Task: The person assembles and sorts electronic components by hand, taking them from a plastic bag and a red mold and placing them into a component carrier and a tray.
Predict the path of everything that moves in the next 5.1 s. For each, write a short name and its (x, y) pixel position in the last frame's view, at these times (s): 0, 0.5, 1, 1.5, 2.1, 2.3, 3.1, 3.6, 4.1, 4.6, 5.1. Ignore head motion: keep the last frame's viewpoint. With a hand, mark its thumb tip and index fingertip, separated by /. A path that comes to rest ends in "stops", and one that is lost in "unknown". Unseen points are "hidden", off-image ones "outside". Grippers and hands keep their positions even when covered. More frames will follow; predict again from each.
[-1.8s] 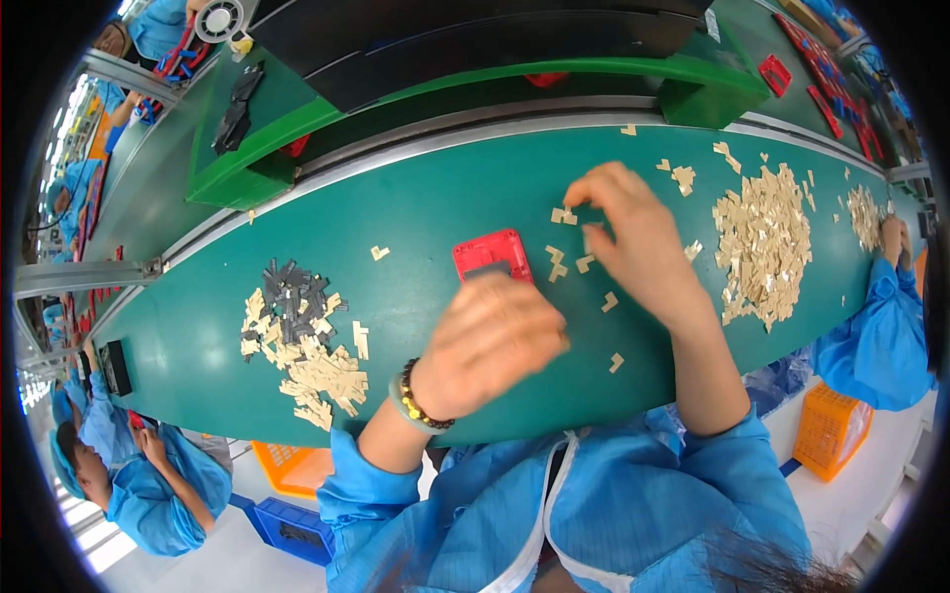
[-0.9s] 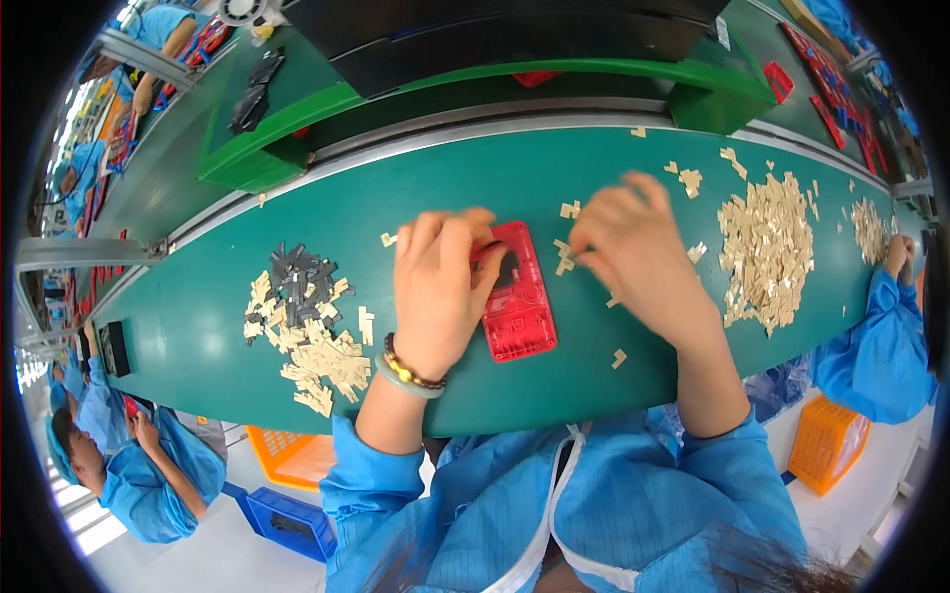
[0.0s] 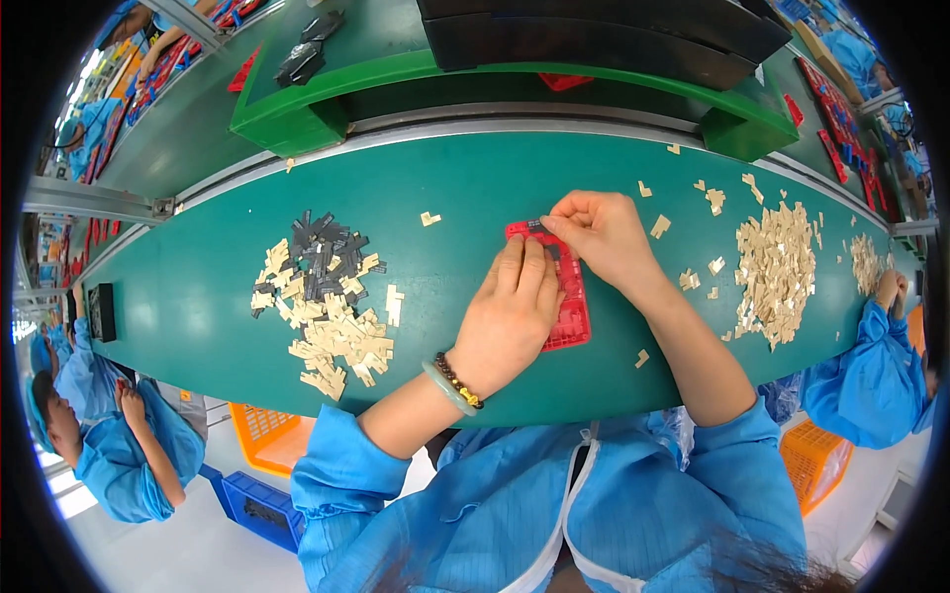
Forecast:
red plastic phone shell: (554, 286) (555, 289) (554, 279) (578, 330) hidden hidden hidden hidden hidden hidden hidden
red plastic phone shell: hidden hidden hidden hidden (534, 73) (568, 169) (575, 294) stops
small black adhesive piece: hidden hidden hidden hidden hidden hidden (567, 236) (577, 248) (588, 289) (581, 265) (576, 244)
left hand: (551, 292)/(547, 255) (544, 290)/(548, 257) (548, 273)/(547, 246) (577, 268)/(570, 263) (352, 252)/(345, 232) (360, 253)/(352, 242) (541, 235)/(543, 235) (570, 256)/(571, 247) (579, 306)/(581, 289) (571, 307)/(583, 290) (555, 263)/(578, 226)
right hand: (546, 219)/(553, 226) (560, 220)/(567, 215) (584, 248)/(576, 225) (580, 339)/(578, 323) (554, 85)/(541, 58) (583, 235)/(574, 210) (564, 251)/(567, 216) (585, 252)/(580, 241) (591, 308)/(610, 287) (584, 300)/(608, 284) (592, 266)/(601, 257)

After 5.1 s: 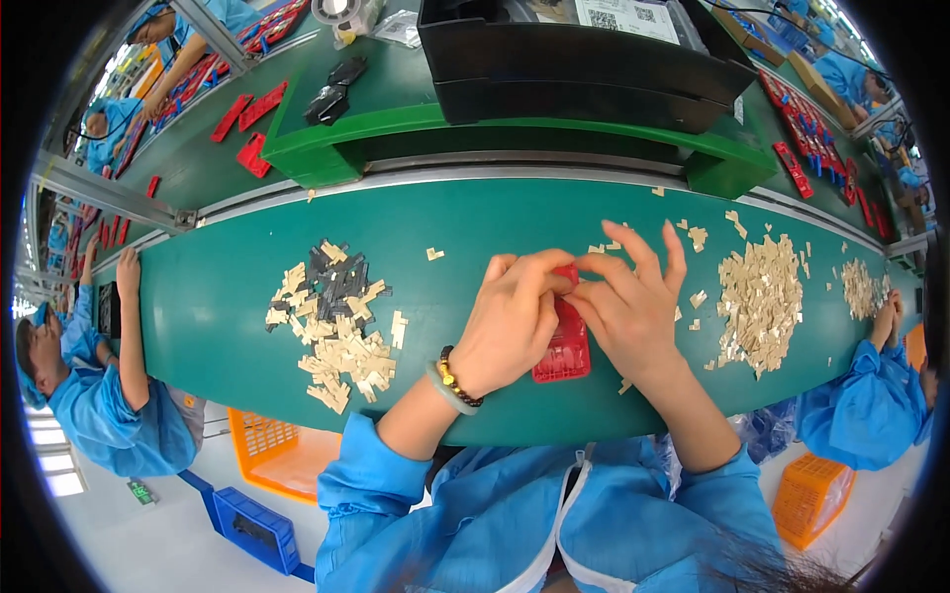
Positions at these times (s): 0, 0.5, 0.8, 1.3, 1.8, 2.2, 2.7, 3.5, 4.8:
red plastic phone shell: (561, 325) (564, 318) (567, 318) (567, 318) (578, 344) (566, 311) hidden hidden hidden
small black adhesive piece: (565, 277) (562, 262) (555, 265) (562, 269) (558, 261) (554, 256) hidden hidden hidden
left hand: (544, 293)/(564, 259) (560, 330)/(554, 294) (556, 333)/(554, 299) (556, 325)/(560, 296) (581, 298)/(572, 284) (472, 363)/(429, 285) (316, 318)/(315, 301) (333, 279)/(348, 267) (549, 288)/(558, 267)
right hand: (577, 296)/(585, 287) (568, 256)/(579, 264) (560, 260)/(572, 265) (573, 287)/(572, 272) (583, 369)/(584, 342) (582, 378)/(577, 365) (573, 148)/(574, 103) (550, 348)/(544, 322) (587, 275)/(584, 263)

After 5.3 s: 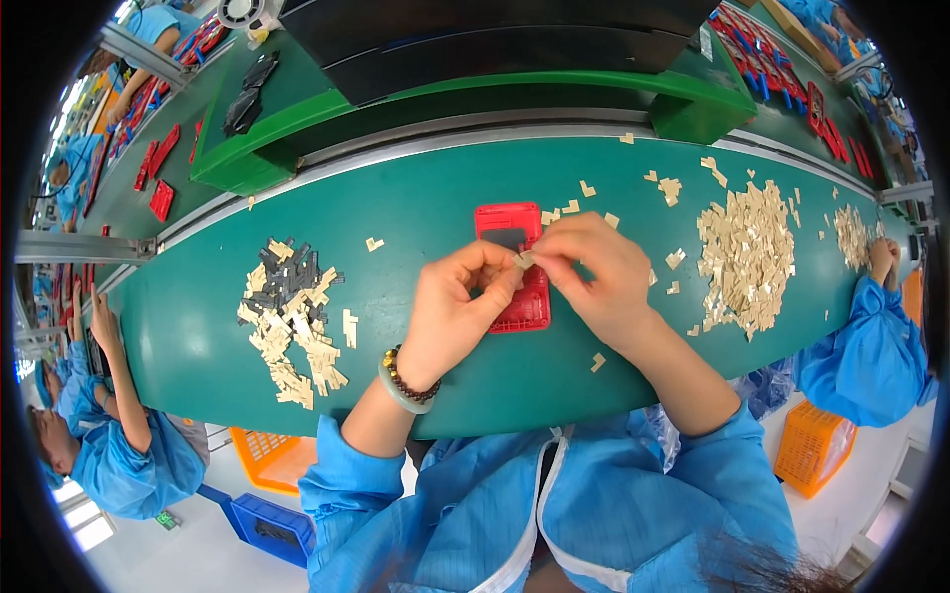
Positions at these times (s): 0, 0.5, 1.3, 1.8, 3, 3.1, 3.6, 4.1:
red plastic phone shell: (512, 267) (512, 267) (512, 267) (527, 269) (536, 282) (536, 282) (536, 286) (542, 281)
small black adhesive piece: (522, 261) (540, 318) (535, 296) hidden (515, 226) (513, 226) (510, 226) hidden
left hand: (517, 272)/(516, 265) (527, 338)/(530, 324) (522, 292)/(521, 288) (512, 287)/(529, 241) (538, 310)/(524, 256) (538, 312)/(524, 258) (533, 309)/(523, 254) (539, 259)/(531, 228)
right hand: (538, 259)/(539, 241) (574, 241)/(570, 233) (549, 302)/(565, 289) (539, 278)/(539, 268) (524, 219)/(531, 223) (524, 219)/(531, 223) (520, 224)/(527, 225) (564, 271)/(555, 244)

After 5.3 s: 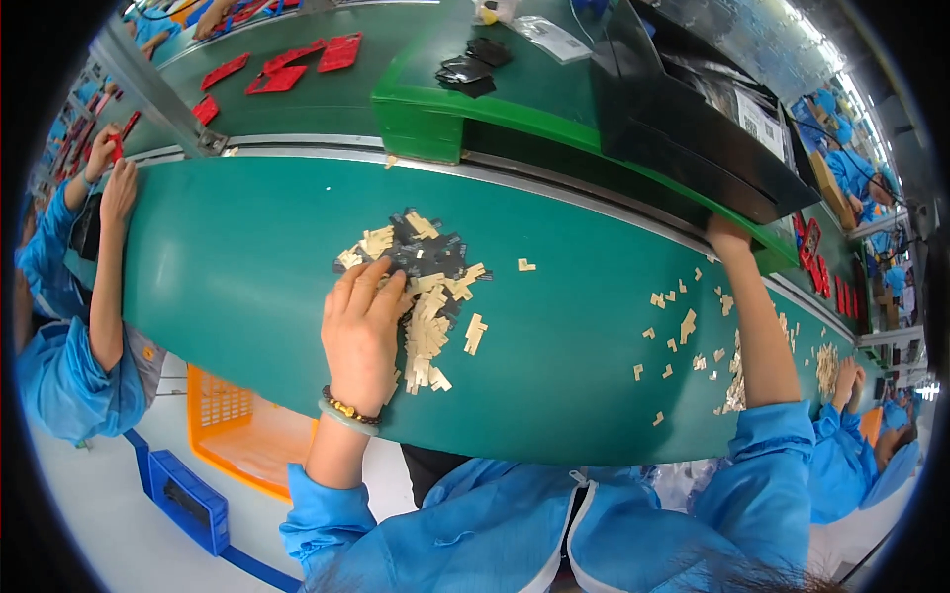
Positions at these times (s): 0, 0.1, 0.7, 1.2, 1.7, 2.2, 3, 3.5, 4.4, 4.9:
red plastic phone shell: hidden hidden (632, 270) (605, 362) (605, 362) (605, 362) (605, 362) (605, 362) (592, 351) (589, 359)
small black adhesive piece: hidden hidden hidden (622, 313) (647, 306) (633, 316) hidden hidden (623, 284) (589, 313)
left hand: (399, 299)/(396, 276) (388, 304)/(385, 276) (425, 286)/(432, 254) (604, 319)/(613, 309) (632, 321)/(635, 308) (621, 323)/(623, 319) (627, 358)/(643, 340) (634, 353)/(635, 346) (597, 371)/(613, 333) (593, 370)/(598, 340)
right hand: (708, 184)/(713, 164) (674, 205)/(675, 186) (617, 331)/(612, 297) (633, 324)/(633, 312) (649, 314)/(626, 289) (626, 343)/(631, 328) (662, 322)/(674, 314) (634, 354)/(654, 342) (632, 284)/(626, 285) (599, 311)/(599, 315)

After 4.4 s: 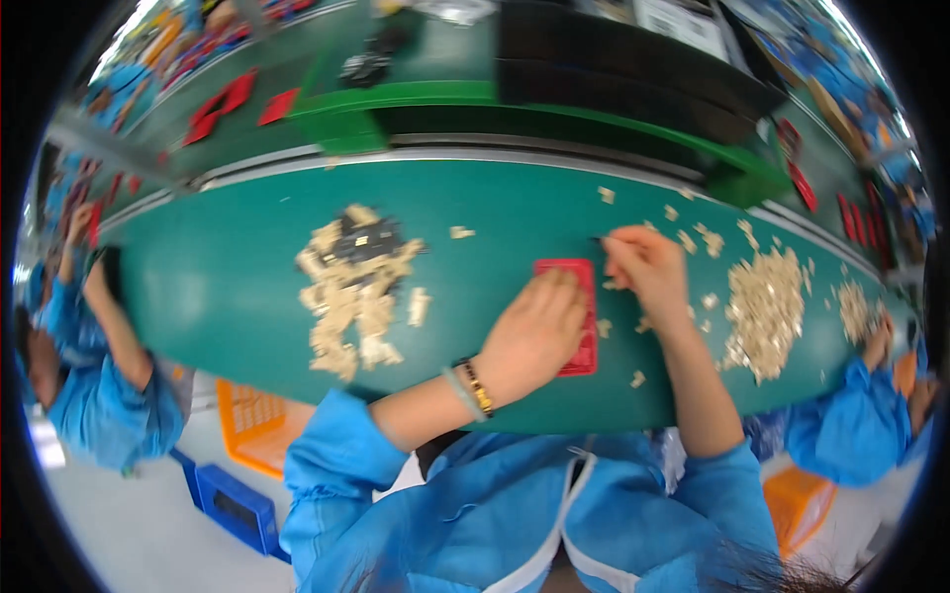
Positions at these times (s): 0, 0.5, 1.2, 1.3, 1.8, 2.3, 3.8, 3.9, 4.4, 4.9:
red plastic phone shell: (568, 316) (570, 325) (562, 331) (555, 333) (560, 328) (526, 307) (765, 182) (765, 182) (741, 182) (741, 182)
red plastic phone shell: hidden hidden hidden hidden hidden (848, 217) (848, 217) (848, 217) (848, 217) (828, 202)
small black adhesive piece: (598, 242) (565, 276) (556, 276) (551, 274) (566, 270) hidden hidden hidden hidden hidden
small black adhesive piece: hidden hidden hidden hidden hidden hidden hidden hidden (332, 262) (547, 268)
left hand: (576, 337)/(588, 296) (574, 336)/(575, 303) (572, 336)/(574, 299) (564, 332)/(570, 294) (570, 328)/(577, 296) (551, 297)/(558, 259) (323, 267)/(323, 256) (322, 269)/(324, 261) (353, 282)/(355, 266) (540, 272)/(542, 267)
right hand: (607, 241)/(603, 242) (575, 273)/(577, 277) (563, 273)/(567, 274) (559, 272)/(561, 274) (581, 306)/(578, 284) (538, 380)/(556, 360) (770, 209)/(772, 197) (775, 211)/(777, 198) (786, 195)/(786, 184) (807, 212)/(817, 194)

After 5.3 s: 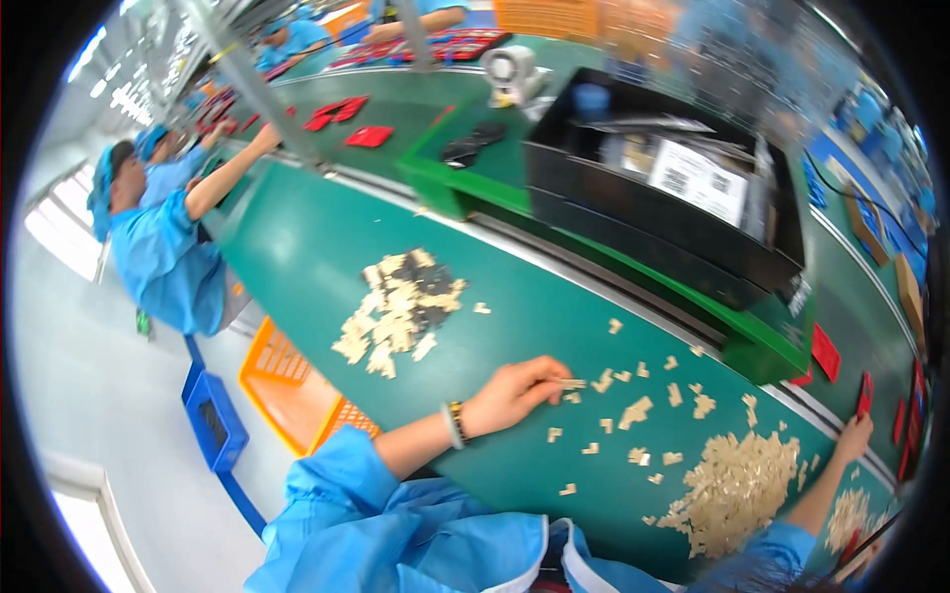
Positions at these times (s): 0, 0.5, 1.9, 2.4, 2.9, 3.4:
red plastic phone shell: (865, 396) (723, 421) (574, 421) stops
small black adhesive piece: (572, 384) (593, 357) (572, 423) (538, 357) hidden hidden
left hand: (557, 386)/(565, 381) (577, 361)/(586, 358) (556, 424)/(570, 417) (537, 370)/(545, 354) (526, 375)/(563, 354) (565, 394)/(593, 360)
right hand: (857, 418)/(865, 414) (670, 464)/(673, 454) (560, 429)/(576, 422) (591, 399)/(602, 394) (547, 391)/(562, 387) (601, 396)/(610, 393)

